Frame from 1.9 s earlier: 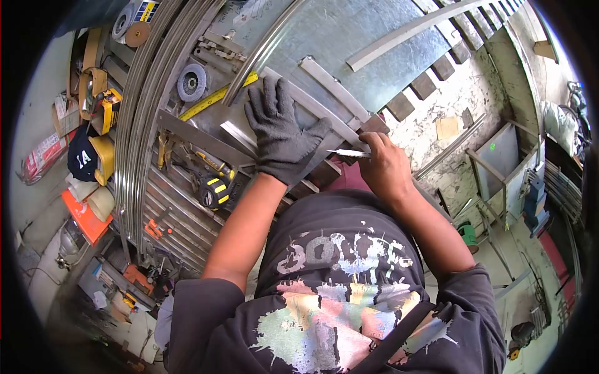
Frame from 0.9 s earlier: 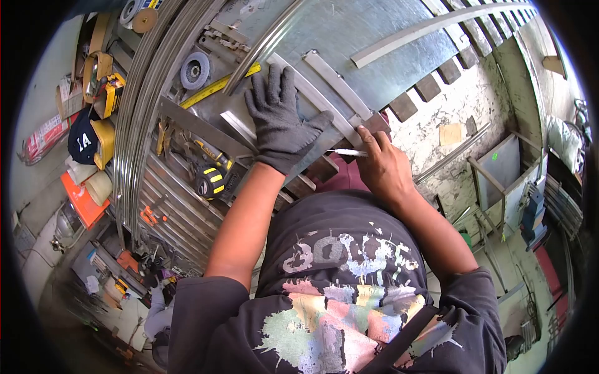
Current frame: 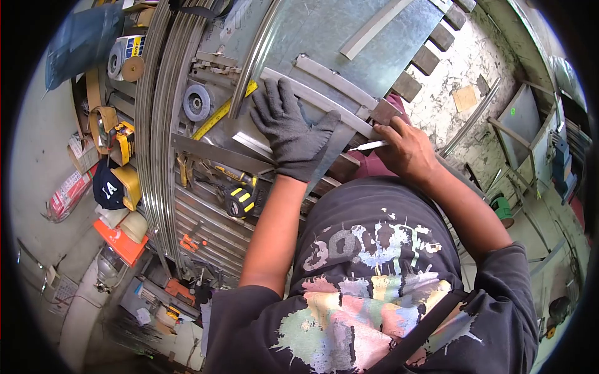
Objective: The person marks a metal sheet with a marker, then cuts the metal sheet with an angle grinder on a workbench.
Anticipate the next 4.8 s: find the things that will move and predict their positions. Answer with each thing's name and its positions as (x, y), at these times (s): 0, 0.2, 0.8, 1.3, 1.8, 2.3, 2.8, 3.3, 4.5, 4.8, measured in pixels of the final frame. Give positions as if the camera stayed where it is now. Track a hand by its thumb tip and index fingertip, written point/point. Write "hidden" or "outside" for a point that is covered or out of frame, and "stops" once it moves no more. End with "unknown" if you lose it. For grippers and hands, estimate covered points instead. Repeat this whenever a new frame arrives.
white marker pen: (371, 146) (370, 145) (374, 145) (373, 145) (374, 144) (370, 142) (372, 142) (372, 142) (349, 137) (334, 123)
right hand: (381, 146)/(377, 131) (380, 147)/(376, 128) (382, 146)/(377, 128) (380, 147)/(378, 129) (378, 148)/(379, 131) (375, 148)/(378, 132) (378, 148)/(378, 133) (377, 148)/(378, 132) (366, 147)/(350, 107) (357, 136)/(337, 105)

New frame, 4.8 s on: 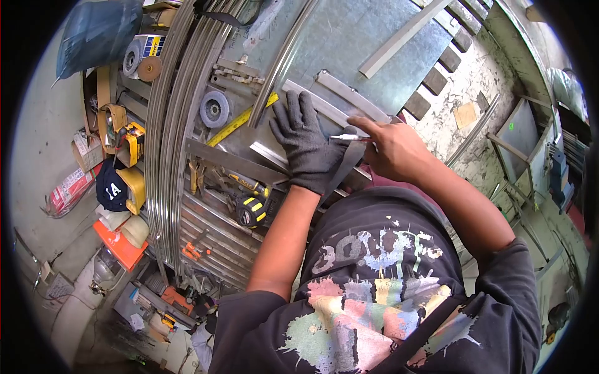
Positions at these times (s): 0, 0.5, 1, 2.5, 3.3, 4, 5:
white marker pen: (352, 137) (346, 141) (352, 126) (407, 100) (386, 147) (378, 155) (399, 123)
medium-length square metal tube: (332, 114) (331, 112) (342, 119) (350, 128) (350, 127) (344, 129) (346, 131)
left hand: (350, 133)/(302, 92) (348, 136)/(300, 92) (354, 144)/(319, 107) (355, 136)/(319, 110) (357, 138)/(315, 102) (359, 141)/(308, 105) (360, 141)/(303, 107)
right hand: (373, 150)/(355, 120) (370, 158)/(344, 117) (376, 146)/(353, 112) (424, 118)/(408, 93) (396, 166)/(391, 140) (389, 170)/(381, 144) (404, 144)/(399, 120)

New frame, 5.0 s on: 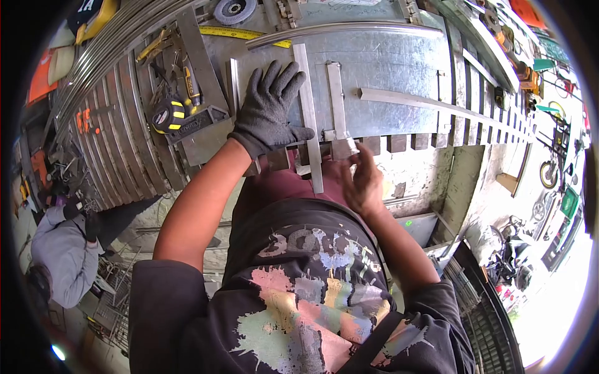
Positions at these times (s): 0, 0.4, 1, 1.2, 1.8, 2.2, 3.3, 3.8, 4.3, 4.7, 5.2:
white marker pen: (353, 146) (444, 141) (340, 91) (332, 74) (326, 69) (326, 79) (339, 104) (325, 63) (325, 80) (335, 133) (403, 171)
left hand: (312, 133)/(301, 72) (312, 133)/(301, 72) (313, 134)/(299, 72) (312, 134)/(301, 72) (310, 132)/(300, 73) (310, 132)/(300, 73) (312, 134)/(302, 73) (311, 132)/(303, 73) (310, 132)/(303, 73) (311, 132)/(303, 72) (321, 169)/(293, 119)
right hand: (344, 162)/(354, 144) (437, 151)/(455, 139) (349, 105)/(349, 95) (340, 84)/(338, 77) (333, 77)/(332, 70) (335, 90)/(332, 84) (352, 124)/(350, 115) (336, 78)/(335, 78) (336, 96)/(336, 99) (342, 154)/(342, 153) (410, 185)/(412, 166)

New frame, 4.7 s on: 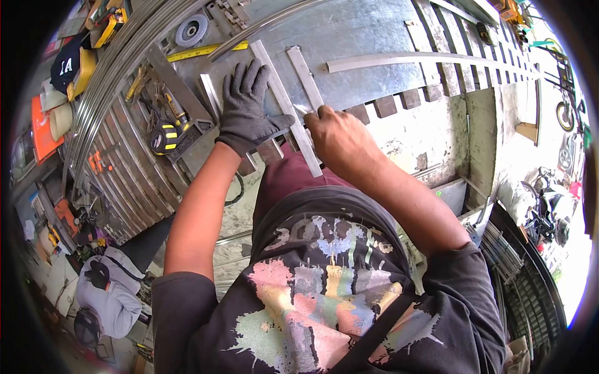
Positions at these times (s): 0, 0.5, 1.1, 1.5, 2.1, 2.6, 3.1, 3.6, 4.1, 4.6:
white marker pen: (305, 111) (382, 128) (371, 117) (283, 108) (293, 146) (306, 195) (283, 205) (252, 218) (211, 235) (290, 235)
medium-length square metal tube: (286, 107) (286, 107) (252, 86) (245, 95) (247, 96) (241, 101) stops
left hand: (291, 118)/(264, 65) (310, 151)/(268, 110) (244, 151)/(219, 136) (228, 153)/(210, 139) (228, 154)/(210, 136) (288, 211)/(296, 191) (329, 235)/(322, 220) (282, 221)/(270, 204) (211, 232)/(204, 212) (269, 246)/(264, 215)
right hand: (317, 129)/(319, 129) (394, 142)/(391, 121) (387, 125)/(378, 107) (307, 113)/(293, 105) (308, 127)/(306, 121) (331, 231)/(321, 212) (364, 243)/(369, 234) (426, 230)/(432, 217) (430, 239)/(438, 221) (384, 250)/(393, 230)

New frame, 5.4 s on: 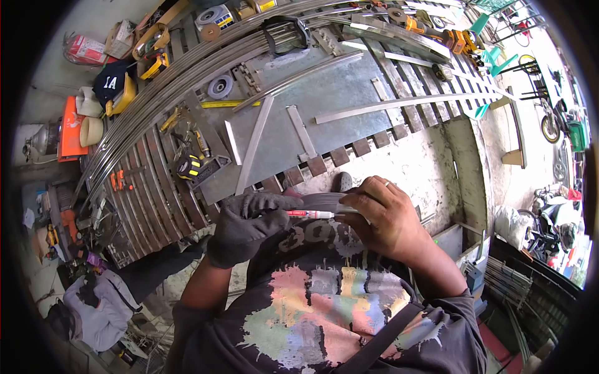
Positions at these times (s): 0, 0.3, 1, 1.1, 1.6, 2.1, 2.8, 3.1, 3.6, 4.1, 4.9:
white marker pen: (304, 214) (299, 202) (305, 203) (309, 204) (320, 212) (302, 213) (344, 178) (384, 113) (406, 74) stops
clear marker cap: (346, 209) (357, 203) (345, 204) (342, 205) hidden hidden hidden hidden hidden hidden hidden
long square metal tube: (421, 99) (421, 99) (421, 99) (421, 99) (421, 99) (421, 99) (421, 99) (421, 99) (421, 99) (433, 101) (442, 84)
left hand: (282, 211)/(285, 201) (278, 200)/(284, 191) (286, 204)/(295, 197) (287, 206)/(295, 198) (315, 228)/(306, 201) (281, 219)/(287, 195) (332, 192)/(333, 170) (393, 153)/(391, 125) (350, 180)/(327, 158) (337, 202)/(316, 194) (322, 199)/(305, 189)
right hand: (344, 221)/(345, 202) (352, 216)/(356, 196) (340, 218)/(343, 197) (337, 219)/(341, 199) (336, 226)/(335, 211) (311, 221)/(315, 220) (355, 189)/(354, 172) (419, 139)/(416, 132) (415, 80)/(413, 73) (417, 107)/(415, 99) (430, 85)/(425, 75)

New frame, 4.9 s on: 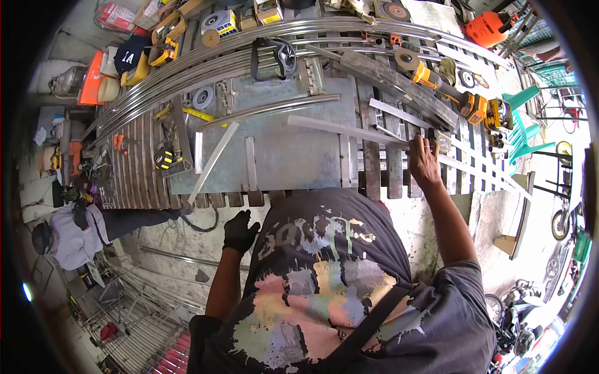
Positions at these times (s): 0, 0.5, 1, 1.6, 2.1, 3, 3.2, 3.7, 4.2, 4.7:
medium-length square metal tube: (212, 161) (212, 161) (212, 161) (212, 161) (212, 161) (224, 160) (220, 158) (209, 155) stops
long square metal tube: (433, 155) (429, 150) (429, 147) (418, 153) (404, 151) stops
left hand: (257, 225)/(248, 211) (259, 200)/(251, 185) (255, 190)/(248, 178) (253, 198)/(245, 182) (215, 192)/(208, 178) (200, 155)/(196, 154) (214, 179)/(213, 160) (213, 180)/(210, 160) (171, 186)/(161, 184) (178, 177)/(172, 180)
right hand: (413, 153)/(413, 140) (416, 150)/(418, 138) (425, 151)/(423, 138) (401, 160)/(405, 143) (322, 169)/(319, 153) (282, 202)/(280, 177) (281, 202)/(283, 176) (285, 202)/(284, 177) (280, 192)/(279, 168) (281, 193)/(283, 168)

